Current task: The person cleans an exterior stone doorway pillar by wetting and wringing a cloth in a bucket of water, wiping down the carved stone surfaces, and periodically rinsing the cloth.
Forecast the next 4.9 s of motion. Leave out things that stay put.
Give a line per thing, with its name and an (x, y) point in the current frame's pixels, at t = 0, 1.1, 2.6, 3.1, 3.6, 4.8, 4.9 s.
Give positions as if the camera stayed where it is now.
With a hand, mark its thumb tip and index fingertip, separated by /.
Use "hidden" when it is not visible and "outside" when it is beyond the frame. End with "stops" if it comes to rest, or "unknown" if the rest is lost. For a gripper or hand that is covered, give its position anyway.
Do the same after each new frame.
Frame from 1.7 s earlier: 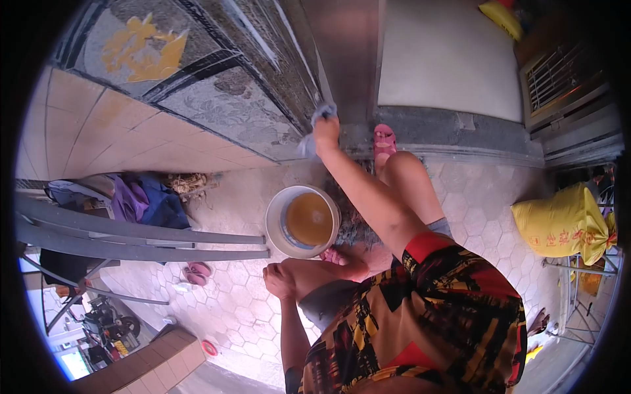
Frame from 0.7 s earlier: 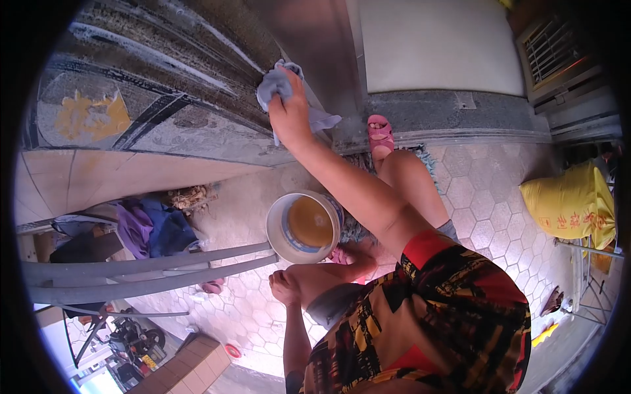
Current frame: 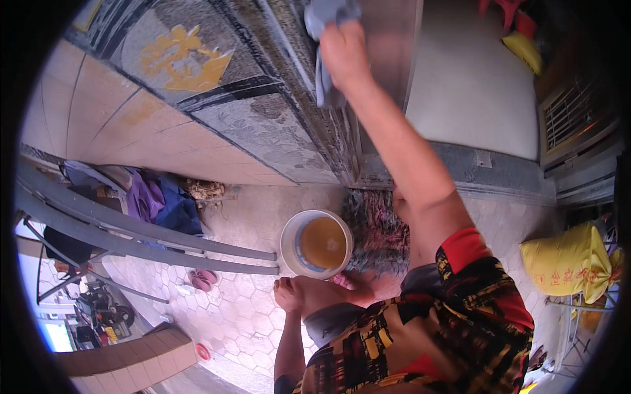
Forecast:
grey-blue cleaning cloth: (326, 22) (248, 9) hidden (314, 109) hidden (334, 235) (336, 243)
right hand: (323, 28)/(322, 42) (258, 24)/outside unknown

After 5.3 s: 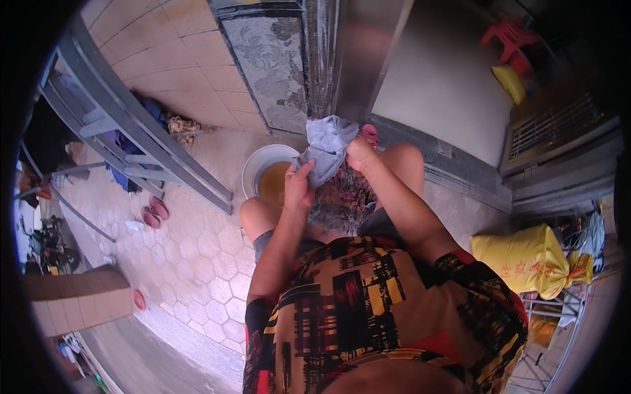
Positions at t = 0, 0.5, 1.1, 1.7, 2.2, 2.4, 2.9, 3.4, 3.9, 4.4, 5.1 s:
grey-blue cleaning cloth: (326, 146) (348, 165) (360, 155) (366, 153) (413, 148) (461, 160) (571, 192) hidden hidden hidden hidden
left hand: (312, 161)/(313, 151) (345, 173)/(335, 157) (313, 172)/(307, 146) (284, 198)/(280, 184) (340, 168)/(334, 161) (373, 150)/(366, 146) (444, 98)/(435, 101) (484, 77)/(477, 79) (528, 65)/(524, 65) unknown
right hand: (335, 124)/(324, 123) (347, 156)/(335, 156) (369, 139)/(353, 140) (395, 143)/(385, 139) (456, 151)/(449, 145) (479, 156)/(472, 149) (575, 196)/(574, 198) unknown

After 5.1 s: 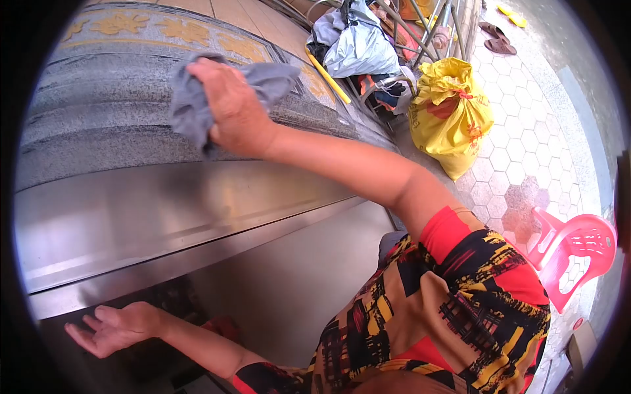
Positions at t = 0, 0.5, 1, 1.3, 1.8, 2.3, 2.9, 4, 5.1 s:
grey-blue cleaning cloth: (202, 100) (323, 124) (279, 112) (353, 140) (178, 98) (217, 114) (116, 118) hidden (352, 139)
left hand: (94, 304)/(74, 326) (76, 252)/(49, 264) (78, 247)/(50, 259) (78, 240)/(49, 255) (79, 236)/(46, 246) (80, 249)/(47, 259) (77, 256)/(50, 259) unknown
right hand: (217, 112)/(202, 74) (320, 130)/(322, 112) (279, 122)/(280, 96) (353, 146)/(351, 124) (186, 104)/(169, 76) (225, 122)/(195, 93) (139, 116)/(96, 94) unknown

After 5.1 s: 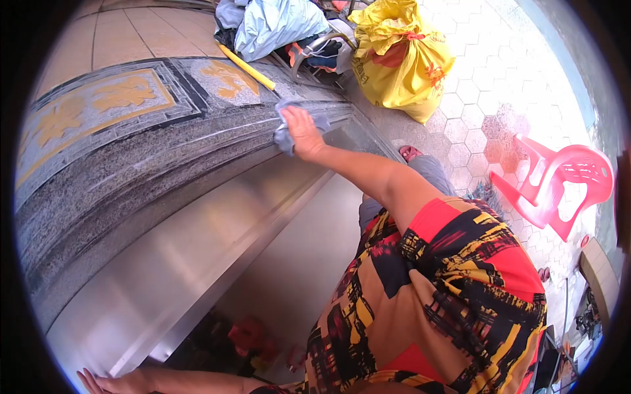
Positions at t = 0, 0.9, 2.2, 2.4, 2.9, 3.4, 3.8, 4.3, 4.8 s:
grey-blue cleaning cloth: (289, 128) (177, 150) (292, 131) (293, 132) (286, 135) (319, 145) (356, 235) (377, 276) (367, 280)
left hand: (92, 378)/(79, 368) (91, 377)/(81, 363) (88, 375)/(78, 364) (89, 373)/(79, 361) (94, 372)/(89, 367) (115, 376)/(104, 386) (343, 264)/(333, 249) (377, 293)/(369, 288) (351, 287)/(347, 269)
right hand: (290, 135)/(280, 112) (174, 195)/(154, 171) (293, 134)/(286, 107) (300, 133)/(295, 108) (293, 132)/(279, 108) (309, 109)/(287, 128) (353, 198)/(332, 225) (371, 255)/(357, 269) (372, 288)/(340, 279)

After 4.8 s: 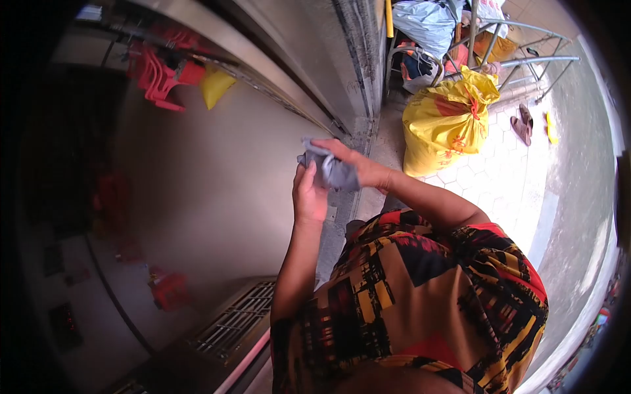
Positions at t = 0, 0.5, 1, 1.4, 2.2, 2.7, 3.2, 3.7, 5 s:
grey-blue cleaning cloth: (328, 166) (368, 111) (295, 26) (297, 28) (288, 13) hidden hidden (233, 258) outside
left hand: (307, 163)/(315, 150) (337, 138)/(337, 125) (316, 209)/(318, 211) (315, 213)/(316, 213) (328, 212)/(330, 211) (329, 220)/(327, 222) (338, 232)/(334, 234) (321, 285)/(322, 279) (399, 377)/(394, 370)
right hand: (330, 172)/(317, 139) (369, 98)/(356, 99) (294, 34)/(302, 14) (295, 37)/(305, 17) (289, 21)/outside unknown

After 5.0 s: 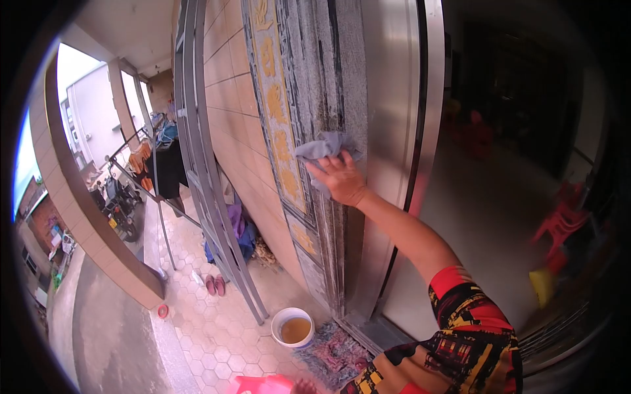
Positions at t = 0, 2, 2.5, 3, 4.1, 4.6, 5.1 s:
grey-blue cleaning cloth: (324, 154) hidden (311, 164) hidden hidden hidden hidden
left hand: (295, 378)/(304, 375) (304, 381)/(309, 379) (297, 350)/(304, 348) (326, 358)/(347, 345) unknown
right hand: (322, 173)/(311, 158) (297, 98)/(289, 85) (301, 169)/(300, 151) (301, 166)/(297, 152) unknown

